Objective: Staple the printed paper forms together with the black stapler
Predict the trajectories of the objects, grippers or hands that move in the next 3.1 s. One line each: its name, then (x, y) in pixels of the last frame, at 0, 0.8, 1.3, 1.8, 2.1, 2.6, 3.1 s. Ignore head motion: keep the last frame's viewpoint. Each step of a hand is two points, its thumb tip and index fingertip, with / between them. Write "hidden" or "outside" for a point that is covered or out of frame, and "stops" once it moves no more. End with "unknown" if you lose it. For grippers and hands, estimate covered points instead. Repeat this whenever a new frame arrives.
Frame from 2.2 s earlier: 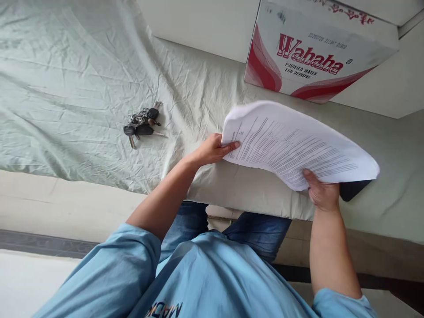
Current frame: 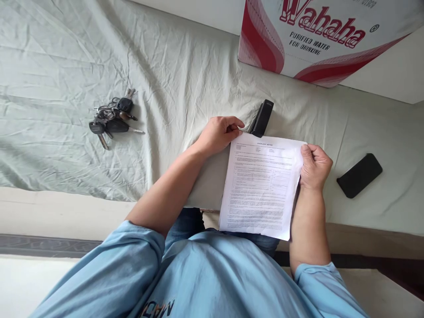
left hand: (239, 133)/(244, 131) (236, 132)/(244, 133) (239, 131)/(245, 128) (240, 130)/(243, 132) (241, 127)/(242, 133) (242, 133)/(245, 133) (241, 126)/(255, 122)

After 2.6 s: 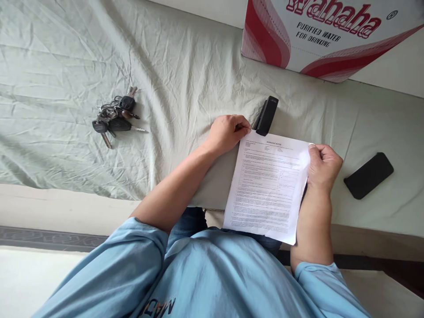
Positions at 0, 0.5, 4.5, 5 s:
stack of printed paper forms: (268, 185) (268, 184) (268, 173) (267, 176)
black stapler: (266, 116) (266, 117) (272, 107) (272, 107)
left hand: (246, 131)/(248, 131) (245, 124)/(259, 120) (257, 136)/(249, 130) (260, 135)/(249, 130)

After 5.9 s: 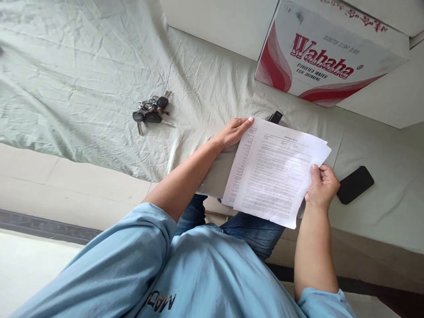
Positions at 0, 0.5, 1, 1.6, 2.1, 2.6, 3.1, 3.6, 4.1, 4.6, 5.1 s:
stack of printed paper forms: (274, 171) (269, 170) (268, 170) (266, 168) (264, 168) (271, 155) (307, 150) (307, 155) (308, 131) (283, 148) (267, 187)
left hand: (258, 115)/(251, 137) (259, 116)/(255, 135) (258, 115)/(251, 133) (258, 116)/(252, 135) (258, 118)/(253, 135) (247, 104)/(252, 122) (247, 129)/(249, 122) (251, 134)/(246, 135) (251, 142)/(249, 135) (251, 122)/(239, 133) (258, 152)/(242, 153)
right hand: (312, 164)/(312, 167) (302, 161)/(301, 164) (304, 161)/(303, 166) (303, 156)/(301, 161) (300, 157)/(299, 160) (285, 180)/(290, 174) (346, 181)/(362, 180) (321, 168)/(327, 164) (302, 172)/(313, 162) (287, 202)/(285, 194) (301, 168)/(299, 160)

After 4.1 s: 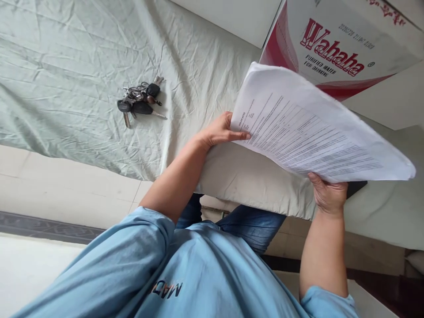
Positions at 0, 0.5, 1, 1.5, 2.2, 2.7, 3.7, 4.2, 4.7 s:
stack of printed paper forms: (311, 131) (285, 148) (267, 188) (264, 187) (271, 183) (270, 185) (275, 173) (273, 160) (273, 164)
left hand: (252, 140)/(249, 132) (255, 119)/(239, 129) (259, 151)/(242, 152) (248, 136)/(256, 127) (248, 140)/(262, 116) (252, 137)/(269, 132) (260, 118)/(250, 139) (268, 125)/(240, 130) unknown
right hand: (302, 172)/(313, 163) (285, 202)/(283, 192) (302, 169)/(300, 160) (290, 157)/(289, 162) (298, 158)/(298, 160) (299, 158)/(298, 161) (312, 155)/(315, 155) (305, 140)/(311, 139) (310, 138)/(313, 138)

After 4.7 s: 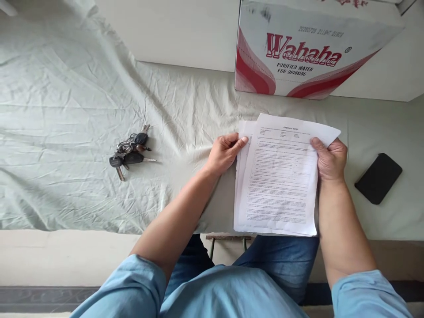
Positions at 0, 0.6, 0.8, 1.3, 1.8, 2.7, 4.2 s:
stack of printed paper forms: (280, 176) (283, 175) (283, 175) (284, 178) (286, 174) (285, 174) (270, 130)
right hand: (311, 138)/(315, 136) (316, 136)/(319, 134) (319, 136)/(320, 134) (319, 137)/(321, 139) (319, 136)/(320, 136) (328, 138)/(331, 146) (314, 152)/(300, 146)

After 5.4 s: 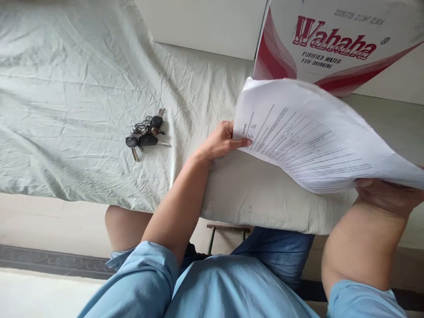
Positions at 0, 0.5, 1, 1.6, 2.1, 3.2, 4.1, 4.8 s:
stack of printed paper forms: (317, 140) (323, 133) (295, 181) (280, 199) (283, 196) stops
left hand: (255, 145)/(249, 140) (258, 146)/(250, 142) (265, 146)/(245, 151) (266, 162)/(255, 161) (263, 153)/(256, 152) (262, 154)/(254, 150) (262, 155)/(258, 151) (266, 148)/(255, 154)

